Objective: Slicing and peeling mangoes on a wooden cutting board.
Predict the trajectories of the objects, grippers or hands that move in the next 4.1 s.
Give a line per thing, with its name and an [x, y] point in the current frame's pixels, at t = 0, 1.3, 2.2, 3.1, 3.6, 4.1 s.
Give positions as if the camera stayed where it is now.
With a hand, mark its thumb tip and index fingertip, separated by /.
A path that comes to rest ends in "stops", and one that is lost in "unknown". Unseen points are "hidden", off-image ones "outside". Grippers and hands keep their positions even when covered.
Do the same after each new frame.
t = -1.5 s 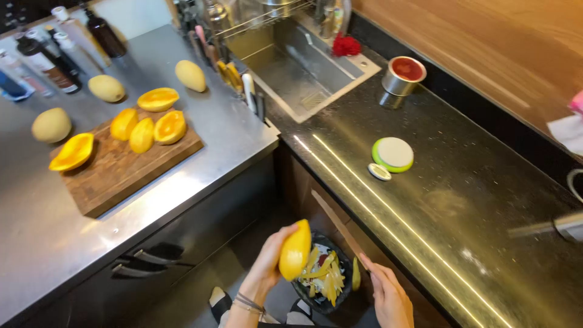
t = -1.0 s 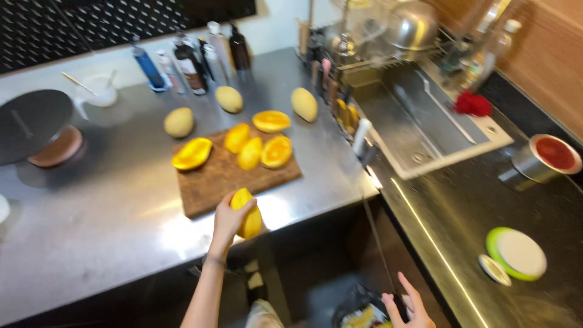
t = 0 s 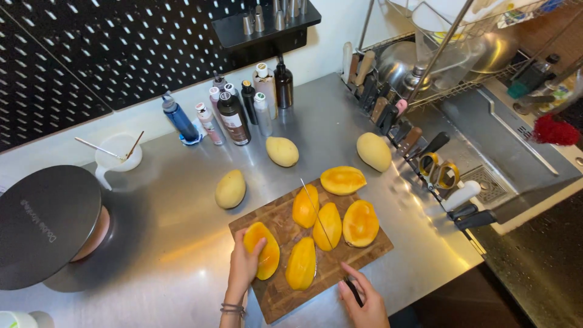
long serrated knife: [330, 241] outside outside outside outside outside
yellow mango half: [261, 250] outside outside outside outside outside
left hand: [263, 239]/[251, 230] outside outside outside outside outside
right hand: [342, 286]/[343, 266] outside outside outside outside outside

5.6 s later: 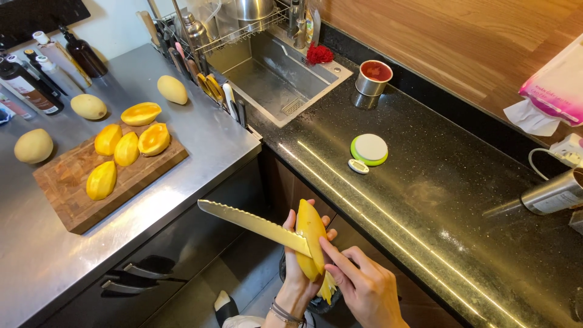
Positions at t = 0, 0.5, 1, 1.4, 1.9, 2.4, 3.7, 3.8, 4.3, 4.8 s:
long serrated knife: [276, 232] [282, 225] [288, 218] [298, 210] [311, 211] [329, 225] [272, 254] [273, 252] [272, 248] [277, 242]
yellow mango half: [310, 240] [315, 247] [318, 248] [324, 258] [328, 268] [269, 248] [302, 242] [304, 244] [306, 243] [310, 248]
left hand: [289, 214]/[311, 202] [296, 220]/[322, 209] [301, 221]/[327, 209] [316, 227]/[343, 214] [332, 243]/[348, 229] [256, 228]/[275, 228] [294, 220]/[314, 221] [295, 220]/[315, 220] [292, 216]/[317, 210] [292, 217]/[321, 210]
right hand: [324, 269]/[325, 239] [333, 260]/[328, 229] [338, 255]/[333, 225] [345, 245]/[340, 215] [353, 244]/[349, 224] [355, 256]/[348, 243] [318, 281]/[317, 253] [321, 280]/[319, 250] [329, 278]/[323, 246] [334, 272]/[327, 240]

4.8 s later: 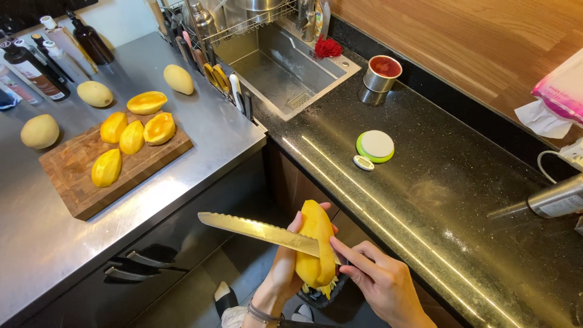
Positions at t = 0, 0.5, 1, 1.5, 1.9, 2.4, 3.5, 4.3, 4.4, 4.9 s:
long serrated knife: [282, 237] [288, 223] [299, 212] [326, 203] [343, 223] [268, 256] [270, 243] [280, 222] [282, 220] [286, 218]
yellow mango half: [315, 244] [321, 251] [327, 264] [292, 241] [281, 236] [296, 238] [298, 244] [306, 255] [308, 257] [308, 266]
left hand: [298, 213]/[328, 207] [306, 221]/[332, 210] [317, 234]/[345, 235] [282, 216]/[301, 212] [266, 216]/[282, 211] [286, 215]/[303, 213] [285, 215]/[307, 207] [292, 220]/[318, 213] [293, 221]/[322, 215] [302, 230]/[327, 215]
right hand: [338, 269]/[333, 237] [343, 259]/[339, 228] [350, 248]/[345, 218] [365, 247]/[361, 225] [362, 256]/[370, 236] [317, 279]/[313, 253] [324, 275]/[318, 242] [332, 258]/[328, 227] [334, 255]/[330, 225] [337, 250]/[329, 221]

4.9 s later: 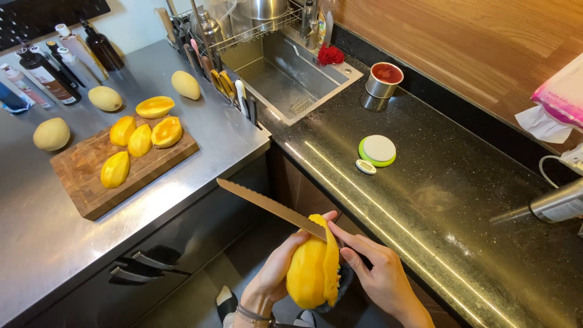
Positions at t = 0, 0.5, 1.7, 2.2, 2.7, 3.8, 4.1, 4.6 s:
long serrated knife: [291, 217] [295, 221] [306, 220] [316, 210] [343, 225] [280, 236] [285, 229] [296, 211]
yellow mango half: [312, 264] [309, 273] [320, 262] [324, 267] [285, 235] [312, 223] [314, 223] [323, 228]
left hand: [307, 229]/[331, 215] [310, 237]/[339, 229] [326, 260]/[332, 239] [327, 274]/[335, 251] [275, 218]/[289, 220] [303, 209]/[311, 209] [307, 209]/[313, 207] [311, 217]/[323, 215]
right hand: [340, 250]/[333, 221] [348, 254]/[337, 237] [367, 265]/[357, 237] [361, 255]/[358, 241] [364, 259]/[354, 247] [325, 263]/[326, 231] [331, 259]/[332, 228] [342, 247]/[344, 220]

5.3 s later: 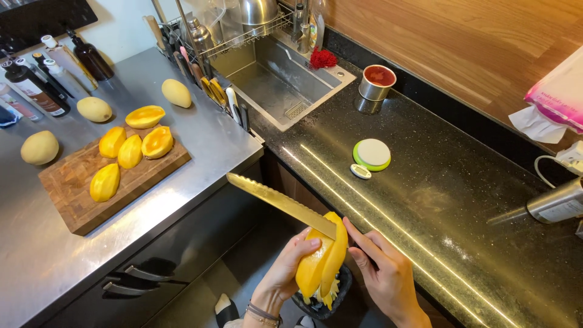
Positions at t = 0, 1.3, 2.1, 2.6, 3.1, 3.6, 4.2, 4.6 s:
long serrated knife: [299, 211] [239, 202] [185, 174] [180, 197] [163, 192] [177, 195] [160, 193] [179, 196]
peeled mango half: [105, 182] [105, 182] [98, 184] [96, 176] [97, 177] [96, 177] [95, 179] [89, 179]
yellow mango half: [321, 257] [89, 212] [71, 165] stops
left hand: [317, 238]/[332, 227] [99, 202]/[84, 205] [130, 197]/[106, 181] [123, 190]/[105, 176] [126, 189]/[108, 176] [123, 188]/[105, 179] [122, 190]/[105, 180] [118, 193]/[97, 181]
right hand: [347, 249]/[346, 219] [255, 230]/[257, 225] [195, 198]/[201, 200] [205, 198]/[217, 197] [187, 197]/[201, 195] [203, 201]/[215, 198] [186, 198]/[200, 196] [205, 202]/[218, 199]

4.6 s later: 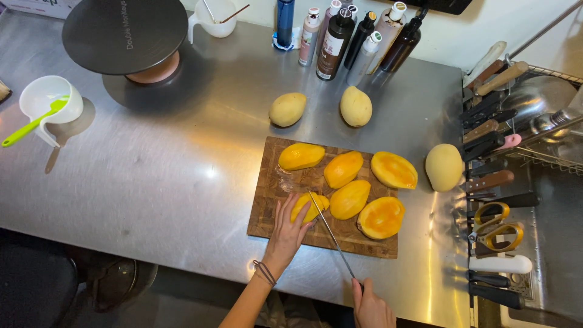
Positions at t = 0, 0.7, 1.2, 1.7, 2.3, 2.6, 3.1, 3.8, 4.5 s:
long serrated knife: [335, 241] [323, 227] [322, 229] [316, 224] [311, 223] [311, 223] [306, 216] [303, 219] [301, 222]
left hand: [311, 225]/[308, 201] [307, 226]/[306, 204] [304, 228]/[303, 205] [304, 228]/[302, 204] [298, 228]/[297, 206] [298, 228]/[297, 206] [296, 229]/[293, 208] [293, 227]/[292, 209] [289, 226]/[289, 210]
right hand: [354, 284]/[364, 288] [340, 263]/[352, 272] [340, 268]/[350, 276] [332, 261]/[345, 269] [328, 261]/[340, 269] [327, 260]/[340, 270] [322, 251]/[332, 258] [315, 252]/[326, 262] [315, 260]/[326, 269]

